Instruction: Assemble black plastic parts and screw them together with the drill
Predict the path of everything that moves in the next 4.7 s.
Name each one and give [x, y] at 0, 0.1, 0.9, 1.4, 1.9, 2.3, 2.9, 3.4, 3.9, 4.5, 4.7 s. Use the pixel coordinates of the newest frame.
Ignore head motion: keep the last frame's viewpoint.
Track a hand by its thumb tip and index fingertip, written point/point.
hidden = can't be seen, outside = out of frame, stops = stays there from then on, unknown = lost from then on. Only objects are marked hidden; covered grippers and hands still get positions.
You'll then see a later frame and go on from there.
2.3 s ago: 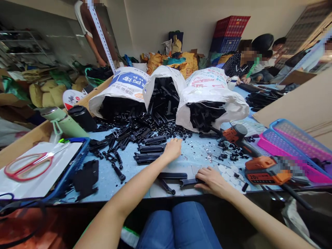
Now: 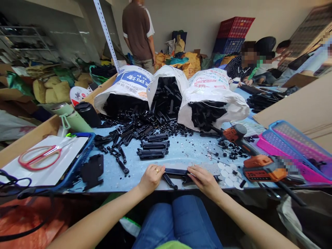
black plastic hinged arm: [175, 172] [176, 173] [179, 175] [173, 204] [154, 170] [146, 163] stops
black plastic base bar: [192, 181] [192, 181] [191, 179] [189, 200] [156, 174] [146, 166] stops
black plastic long arm: hidden hidden hidden hidden hidden [163, 121] [195, 157] [185, 168] [182, 167] [182, 175] [183, 180]
black plastic short link: hidden hidden hidden hidden hidden hidden [169, 172] [173, 168] [177, 164] [172, 165] [170, 168]
left hand: [164, 172]/[168, 168] [171, 176]/[173, 167] [189, 187]/[185, 173] [163, 196]/[175, 203] [159, 175]/[160, 166] [130, 151]/[125, 151] [165, 176]/[166, 176] [172, 170]/[175, 162] [176, 169]/[177, 159] [171, 167]/[170, 159] [176, 179]/[182, 165]
right hand: [192, 177]/[187, 169] [191, 180]/[188, 169] [195, 185]/[189, 174] [193, 190]/[179, 183] [159, 130]/[158, 126] [161, 124]/[164, 123] [187, 160]/[188, 153] [187, 162]/[180, 157] [182, 168]/[176, 157] [178, 163]/[173, 155] [201, 135]/[205, 134]

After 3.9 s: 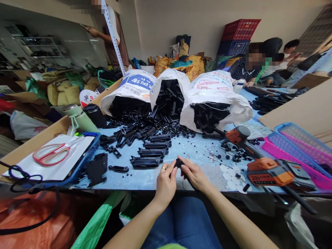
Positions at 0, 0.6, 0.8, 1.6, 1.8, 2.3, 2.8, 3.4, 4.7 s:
black plastic long arm: [183, 167] [182, 176] [183, 181] [167, 160] [178, 167] [173, 173] [171, 175] [182, 173] [183, 173]
black plastic short link: [177, 164] [172, 165] [170, 167] [159, 168] [173, 182] hidden hidden [176, 182] [177, 182]
black plastic base bar: hidden [211, 135] [213, 135] [207, 137] [198, 143] [195, 186] [194, 181] [202, 181] [199, 181]
left hand: [176, 168]/[177, 159] [172, 166]/[171, 159] [176, 179]/[182, 165] [165, 154]/[171, 155] [176, 169]/[177, 164] [183, 176]/[185, 172] [190, 190]/[186, 174] [184, 137]/[185, 137] [172, 171]/[175, 166]
right hand: [182, 167]/[176, 157] [178, 162]/[173, 155] [202, 136]/[207, 135] [206, 132]/[209, 132] [199, 150]/[203, 138] [199, 194]/[200, 187] [195, 185]/[198, 181] [204, 184]/[204, 180] [196, 169]/[199, 172]

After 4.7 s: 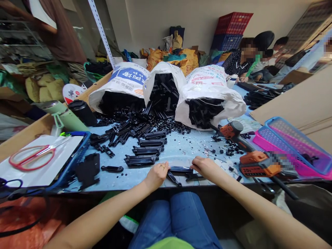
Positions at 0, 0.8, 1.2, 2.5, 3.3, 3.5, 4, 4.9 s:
orange cordless drill: [249, 149] [249, 149] [249, 149] hidden hidden [167, 121] [159, 124] [147, 137]
black plastic long arm: [179, 169] [181, 171] [182, 173] [138, 176] stops
left hand: [169, 169]/[171, 164] [193, 184]/[190, 170] [192, 181]/[189, 170] [161, 148]/[155, 137] [172, 147]/[164, 137] [171, 148]/[163, 137] [171, 149]/[163, 137] [162, 168]/[159, 153]
right hand: [192, 166]/[195, 169] [191, 168]/[193, 169] [196, 181]/[191, 168] unknown

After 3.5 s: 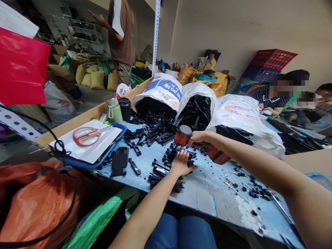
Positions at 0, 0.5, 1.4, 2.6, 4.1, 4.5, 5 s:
orange cordless drill: [202, 142] [192, 141] [179, 153] [170, 164] [219, 157] [221, 169] [212, 182]
left hand: [197, 167]/[188, 153] [198, 168]/[189, 153] [189, 185]/[185, 168] [189, 187]/[185, 170] [183, 159]/[184, 150] [186, 179]/[183, 164] [178, 197]/[176, 171]
right hand: [191, 145]/[194, 144] [184, 147]/[186, 146] [175, 160]/[175, 159] [168, 171]/[171, 169] [207, 163]/[204, 161] [210, 175]/[208, 174] [199, 184]/[196, 180]

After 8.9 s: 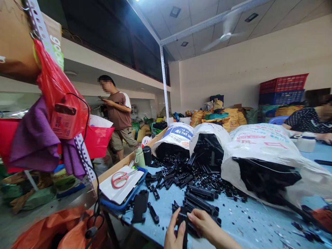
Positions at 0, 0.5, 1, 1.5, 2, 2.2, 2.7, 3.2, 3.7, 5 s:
black plastic long arm: [183, 227] [186, 227] [184, 237] [184, 243] outside [186, 241] outside outside outside outside
left hand: [184, 220]/[180, 209] [187, 218]/[184, 204] [187, 215]/[183, 206] [186, 218]/[184, 212] [190, 225]/[195, 230] [188, 221]/[185, 213] [188, 220]/[186, 214] [190, 222]/[192, 221] [192, 225]/[189, 218] [193, 228]/[200, 239]
right hand: [186, 210]/[193, 224] [194, 206]/[196, 226] [199, 223]/[194, 213] [199, 232]/[194, 215] [197, 234]/[194, 228] [195, 213]/[193, 219] [201, 231]/[196, 220] [203, 238]/[197, 220] [199, 226]/[196, 224] [201, 243]/[201, 232]

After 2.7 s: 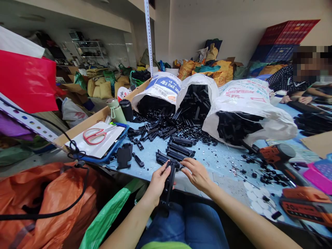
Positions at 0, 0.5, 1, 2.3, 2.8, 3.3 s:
black plastic long arm: [168, 187] [169, 188] [169, 189] [169, 200] [164, 178] [164, 175]
left hand: [172, 167]/[169, 161] [173, 168]/[174, 165] [175, 169]/[172, 163] [176, 172]/[181, 177] [153, 165]/[157, 164] [164, 160]/[160, 158]
right hand: [182, 173]/[178, 165] [183, 176]/[179, 165] [181, 170]/[178, 168] [181, 180]/[182, 172] [175, 139]/[179, 137] [175, 145]/[175, 147]

